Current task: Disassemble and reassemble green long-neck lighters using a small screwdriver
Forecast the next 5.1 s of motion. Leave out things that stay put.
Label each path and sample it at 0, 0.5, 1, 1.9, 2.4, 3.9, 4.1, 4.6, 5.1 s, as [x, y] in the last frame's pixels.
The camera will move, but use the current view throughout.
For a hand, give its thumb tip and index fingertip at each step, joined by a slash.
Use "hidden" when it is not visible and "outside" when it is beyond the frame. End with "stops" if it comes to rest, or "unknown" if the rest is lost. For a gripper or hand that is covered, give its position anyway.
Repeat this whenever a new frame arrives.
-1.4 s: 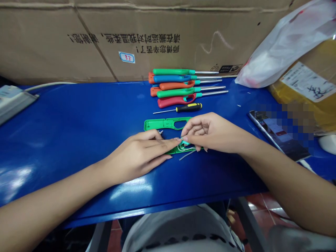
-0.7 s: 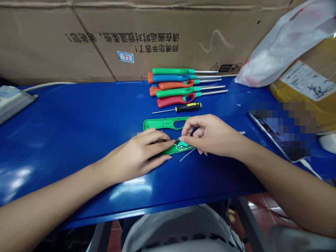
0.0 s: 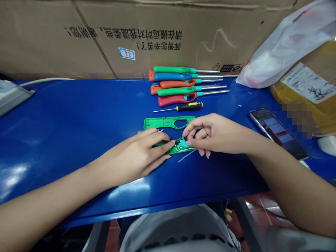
green lighter body with metal neck and teal trigger: [178, 147] [179, 147] [179, 147] [180, 148] [178, 146] [176, 142] [175, 142] stops
left hand: [169, 158]/[177, 146] [168, 157]/[178, 145] [168, 157]/[177, 145] [165, 156]/[183, 145] [165, 156]/[181, 145] [164, 155]/[175, 148] [162, 154]/[175, 148] [163, 154]/[169, 150] [166, 153]/[171, 149]
right hand: [187, 146]/[184, 141] [196, 145]/[196, 153] [197, 146]/[199, 155] [200, 143]/[205, 141] [197, 146]/[204, 146] [186, 144]/[183, 147] [181, 145]/[184, 145] [183, 145]/[185, 144] [180, 146]/[184, 145]

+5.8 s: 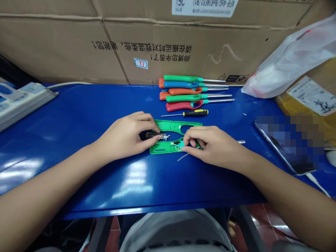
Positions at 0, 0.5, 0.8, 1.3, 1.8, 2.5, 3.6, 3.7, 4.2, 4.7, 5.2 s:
clear lighter fuel tank: [154, 136] [155, 135] [156, 136] [154, 141] [159, 136] [162, 143] [163, 145] stops
left hand: [161, 137]/[160, 135] [160, 134]/[160, 133] [161, 136]/[159, 135] [162, 144]/[157, 141] [167, 140]/[163, 136] [170, 149]/[173, 148] [170, 150]/[175, 146] stops
right hand: [185, 148]/[187, 149] [189, 158]/[184, 156] [187, 158]/[186, 158] [186, 153]/[189, 155] [186, 152]/[189, 154] [185, 146]/[184, 147] [184, 145]/[185, 149] [183, 145]/[185, 148] [182, 144]/[184, 149] stops

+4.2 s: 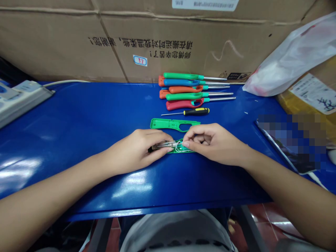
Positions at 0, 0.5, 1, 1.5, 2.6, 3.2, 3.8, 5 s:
left hand: [172, 150]/[175, 145] [171, 151]/[176, 146] [171, 151]/[177, 145] [172, 150]/[177, 145] [173, 150]/[179, 144] [170, 148]/[177, 144] [166, 149]/[171, 146] [162, 147]/[164, 148]
right hand: [183, 144]/[185, 148] [182, 144]/[183, 148] [181, 144]/[183, 148] [181, 144]/[181, 147] [178, 142]/[184, 148] [183, 142]/[183, 145] [189, 134]/[189, 140] [184, 151]/[172, 142]

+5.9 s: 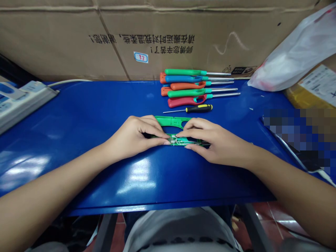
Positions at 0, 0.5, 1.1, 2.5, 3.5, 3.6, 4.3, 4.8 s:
right hand: [187, 146]/[175, 140] [189, 145]/[177, 138] [188, 144]/[178, 137] [191, 142]/[179, 136] [192, 137]/[184, 129] [192, 135]/[187, 129] [190, 141]/[184, 133] [190, 138]/[190, 142]

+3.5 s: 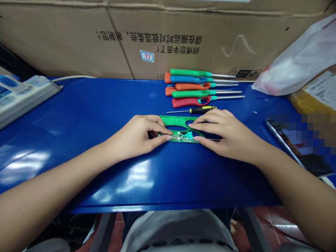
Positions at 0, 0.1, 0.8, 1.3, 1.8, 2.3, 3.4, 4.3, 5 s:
left hand: [172, 139]/[176, 136] [171, 139]/[176, 136] [170, 140]/[173, 137] [172, 145]/[177, 136] [174, 146]/[182, 143] [174, 145]/[181, 141] [175, 147]/[182, 143] stops
right hand: [196, 138]/[188, 129] [197, 136]/[191, 130] [194, 142]/[188, 134] [194, 139]/[194, 143] [197, 143]/[195, 146] [200, 141]/[196, 144] [194, 140]/[193, 145] stops

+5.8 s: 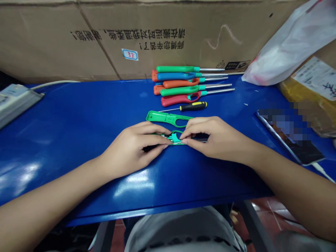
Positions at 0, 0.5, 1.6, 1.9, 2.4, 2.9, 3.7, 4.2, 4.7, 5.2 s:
green lighter body with metal neck and teal trigger: [174, 139] [174, 141] [174, 141] [171, 144] [169, 145] [169, 145] [171, 145] [171, 143] [170, 143] [171, 137]
green lighter cover half: [171, 118] [172, 119] [175, 130] [171, 136] [169, 139] [170, 140] [171, 140] [171, 137] [171, 137] [171, 131]
left hand: [167, 146]/[174, 144] [149, 125]/[157, 119] [155, 121]/[156, 124] [154, 147]/[160, 136] [153, 147]/[157, 139] [156, 148]/[160, 139] [158, 149]/[160, 139] [157, 147]/[162, 136] [157, 146]/[162, 137] [159, 139]/[162, 133]
right hand: [185, 137]/[182, 141] [200, 123]/[195, 119] [185, 140]/[179, 124] [179, 142]/[172, 129] [179, 145]/[171, 135] [180, 145]/[174, 138] [181, 145]/[174, 136] [181, 140]/[175, 133] [181, 139]/[176, 132] [185, 136]/[179, 125]

